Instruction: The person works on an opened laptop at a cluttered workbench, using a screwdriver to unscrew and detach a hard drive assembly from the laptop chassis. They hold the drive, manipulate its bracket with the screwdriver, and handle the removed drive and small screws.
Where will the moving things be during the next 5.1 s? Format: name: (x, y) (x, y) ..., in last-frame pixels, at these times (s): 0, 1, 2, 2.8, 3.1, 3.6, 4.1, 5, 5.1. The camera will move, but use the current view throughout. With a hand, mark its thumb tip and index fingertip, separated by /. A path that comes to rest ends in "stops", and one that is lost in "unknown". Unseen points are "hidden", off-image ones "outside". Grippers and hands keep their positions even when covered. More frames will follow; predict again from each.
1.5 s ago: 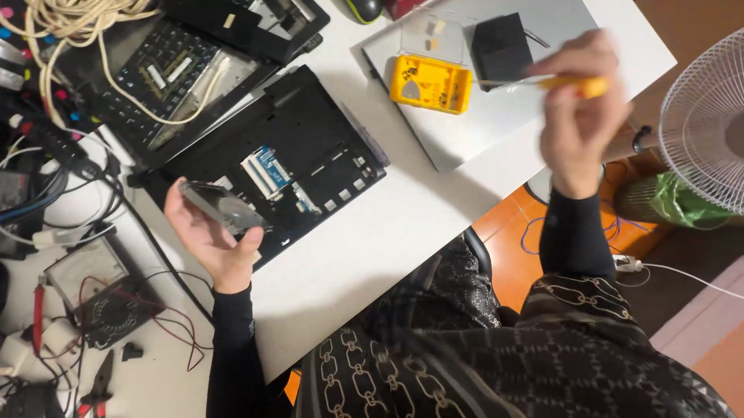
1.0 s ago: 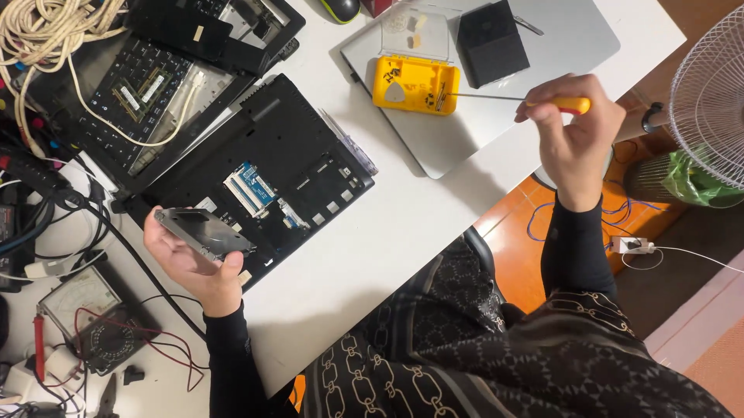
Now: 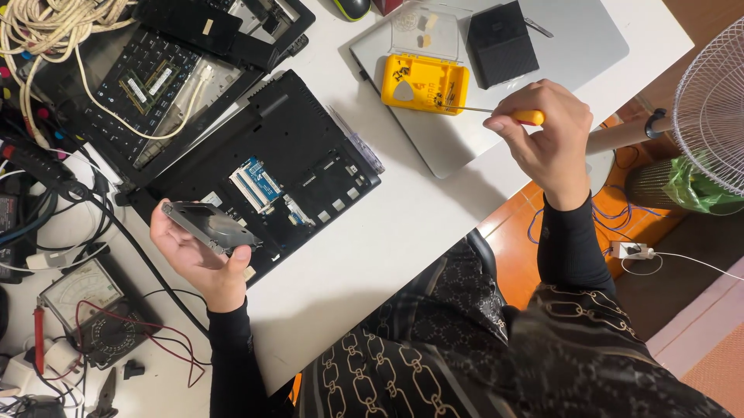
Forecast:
hard drive in metal bracket: (213, 228) (212, 230) (211, 233) (210, 237) (209, 237) (209, 233) (202, 225) (201, 196) (208, 192)
yellow and red handled screwdriver: (496, 113) (491, 109) (492, 102) (490, 104) (491, 107) (501, 99) (549, 51) (540, 48) (546, 39)
left hand: (244, 251)/(169, 207) (247, 252)/(170, 209) (243, 255)/(167, 215) (244, 257)/(168, 216) (242, 257)/(168, 218) (243, 256)/(164, 215) (243, 234)/(149, 221) (236, 210)/(148, 197) (247, 204)/(155, 194)
right hand: (480, 119)/(509, 115) (475, 116)/(506, 113) (479, 106)/(508, 106) (477, 104)/(505, 107) (478, 106)/(507, 109) (492, 98)/(514, 98) (586, 70)/(585, 70) (550, 103)/(556, 100) (543, 103)/(552, 101)

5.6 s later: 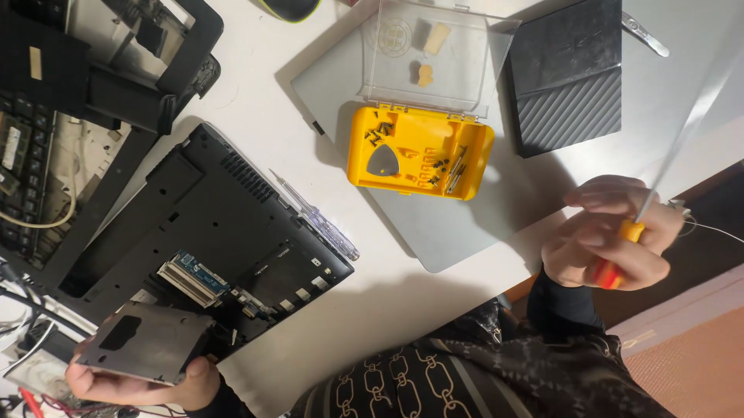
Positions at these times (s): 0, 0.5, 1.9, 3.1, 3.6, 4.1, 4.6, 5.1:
hard drive in metal bracket: (145, 343) (145, 340) (146, 347) (169, 350) stops
yellow and red handled screwdriver: (667, 165) (664, 163) (674, 196) (616, 377) stops
left hand: (199, 352)/(84, 345) (204, 346)/(88, 345) (214, 337)/(83, 362) (242, 332)/(98, 375) (240, 325)/(102, 379) (245, 326)/(102, 376) stops
right hand: (586, 235)/(591, 225) (572, 200)/(597, 160) (633, 132)/(658, 90) (464, 198)/(468, 188) (443, 203)/(443, 188) (474, 178)/(480, 162) (461, 178)/(462, 168) (457, 173)/(462, 155)

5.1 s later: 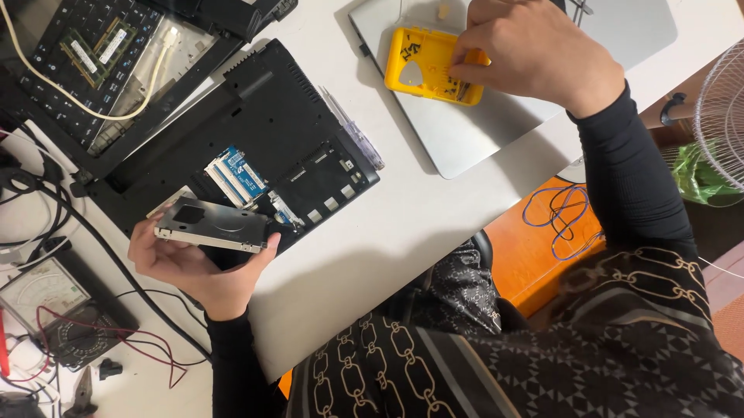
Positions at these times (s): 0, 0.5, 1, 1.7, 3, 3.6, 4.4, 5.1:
hard drive in metal bracket: (213, 225) (205, 230) (165, 238) (212, 238) (203, 237) (211, 235) (221, 239) (214, 236)
left hand: (274, 234)/(158, 230) (265, 234)/(140, 234) (223, 232)/(107, 256) (273, 227)/(148, 251) (266, 237)/(148, 246) (271, 237)/(153, 240) (283, 233)/(162, 230) (270, 229)/(145, 236)
right hand: (459, 69)/(462, 56) (461, 74)/(467, 60) (466, 67)/(472, 49) (483, 58)/(489, 42) (471, 58)/(473, 52) (473, 57)/(475, 49) (476, 64)/(477, 53) (469, 71)/(471, 57)

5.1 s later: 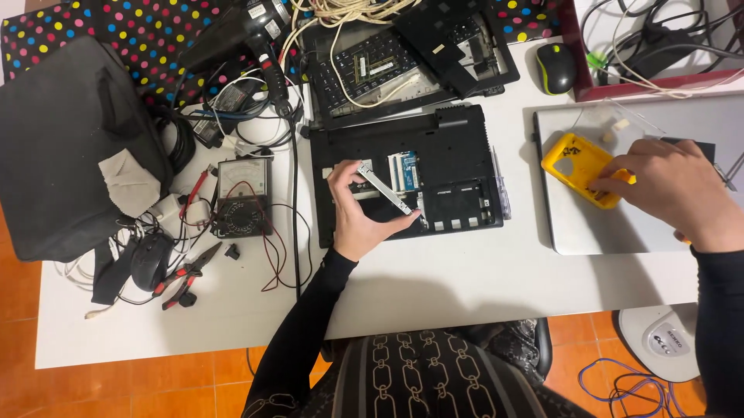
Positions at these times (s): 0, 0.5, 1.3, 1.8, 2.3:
right hand: (608, 186)/(612, 177) (608, 160)/(613, 156) (640, 162)/(616, 162) (641, 159)/(618, 157) (639, 168)/(617, 163)

